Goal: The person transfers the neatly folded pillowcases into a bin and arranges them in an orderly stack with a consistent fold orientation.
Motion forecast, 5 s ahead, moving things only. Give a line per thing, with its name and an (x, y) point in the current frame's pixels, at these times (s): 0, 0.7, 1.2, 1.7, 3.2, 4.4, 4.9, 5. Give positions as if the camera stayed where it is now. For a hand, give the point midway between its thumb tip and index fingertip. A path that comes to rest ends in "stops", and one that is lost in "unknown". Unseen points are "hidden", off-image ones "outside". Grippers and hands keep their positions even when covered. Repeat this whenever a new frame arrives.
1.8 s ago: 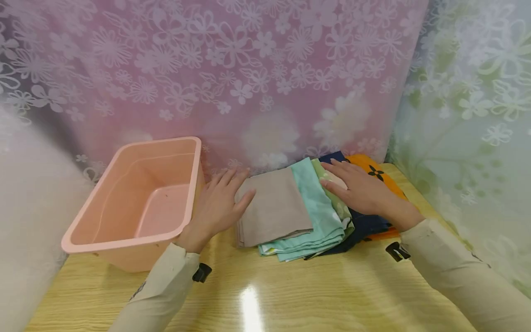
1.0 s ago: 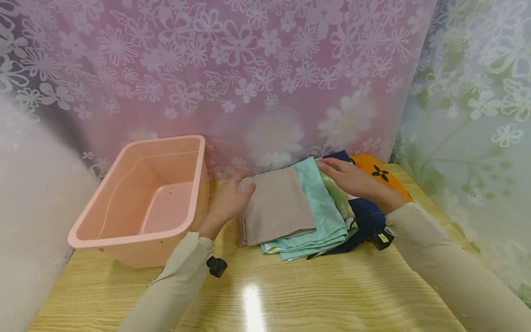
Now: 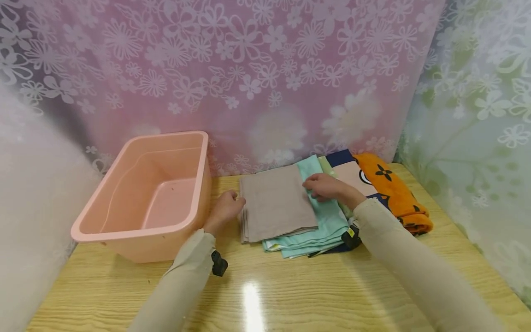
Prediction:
folded beige pillowcase: (275, 202) (275, 202) (274, 202) (275, 202) (274, 202) (290, 198) (290, 188) (290, 186)
left hand: (247, 197) (247, 201) (250, 202) (253, 204) (254, 204) (268, 186) (268, 170) (266, 166)
right hand: (308, 182) (310, 186) (307, 190) (305, 192) (305, 193) (316, 176) (321, 161) (322, 158)

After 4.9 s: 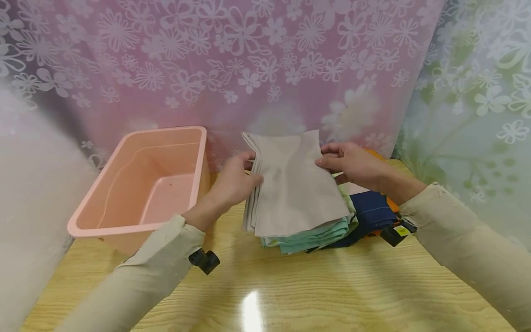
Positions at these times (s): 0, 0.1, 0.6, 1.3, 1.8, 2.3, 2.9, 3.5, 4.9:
folded beige pillowcase: (290, 184) (290, 182) (281, 173) (258, 158) (242, 153) (221, 156) (196, 158) (177, 160) (151, 175)
left hand: (267, 166) (266, 162) (256, 155) (230, 146) (217, 140) (199, 142) (175, 145) (157, 146) (131, 166)
right hand: (321, 157) (322, 154) (319, 145) (297, 133) (282, 130) (260, 131) (234, 136) (216, 143) (190, 158)

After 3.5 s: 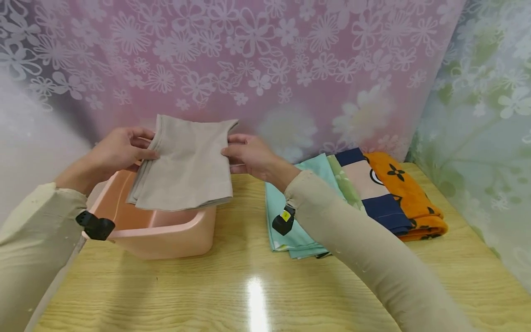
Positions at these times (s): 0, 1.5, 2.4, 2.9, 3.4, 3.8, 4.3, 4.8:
folded beige pillowcase: (187, 162) (162, 175) (164, 176) (164, 178) (165, 180) (161, 181) (178, 205) (178, 205)
left hand: (167, 148) (142, 168) (140, 171) (140, 173) unknown
right hand: (226, 145) (199, 161) (202, 160) (201, 162) (200, 164) (199, 167) (194, 166) (211, 162)

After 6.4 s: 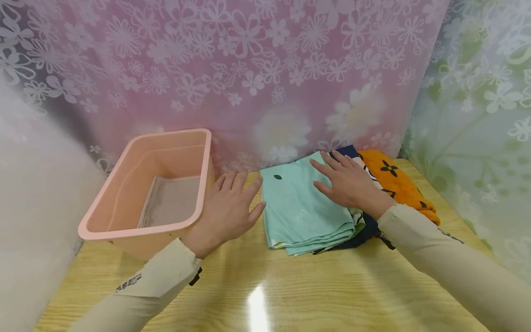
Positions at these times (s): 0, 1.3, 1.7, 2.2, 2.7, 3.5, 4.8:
left hand: (268, 189) (273, 197) (268, 187) (268, 191) (268, 196) (277, 199) (278, 197)
right hand: (319, 172) (340, 183) (339, 169) (339, 178) (337, 181) (338, 188) (327, 180)

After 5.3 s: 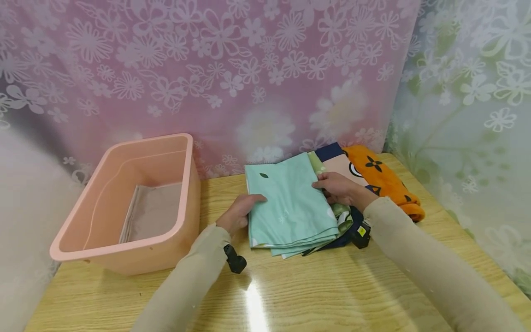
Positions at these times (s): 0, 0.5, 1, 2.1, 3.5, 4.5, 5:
left hand: (271, 198) (269, 196) (270, 195) (267, 201) (261, 189) (255, 182) (250, 184)
right hand: (317, 184) (317, 185) (317, 185) (318, 183) (325, 172) (327, 166) (323, 165)

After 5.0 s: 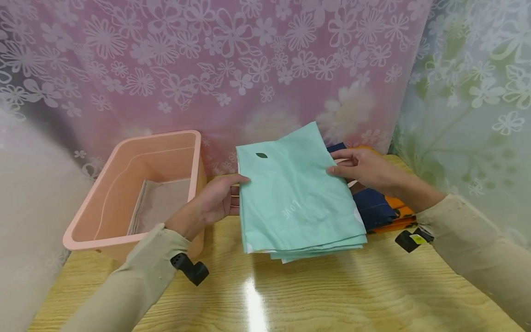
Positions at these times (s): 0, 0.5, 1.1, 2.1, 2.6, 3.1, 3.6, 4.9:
folded mint green pillowcase: (295, 193) (287, 186) (265, 177) (224, 183) (198, 183) (179, 182) (159, 181) (139, 183)
left hand: (258, 181) (248, 175) (227, 164) (195, 162) (175, 157) (155, 157) (136, 154) (120, 162)
right hand: (331, 164) (328, 157) (311, 145) (266, 147) (244, 148) (225, 151) (208, 150) (185, 157)

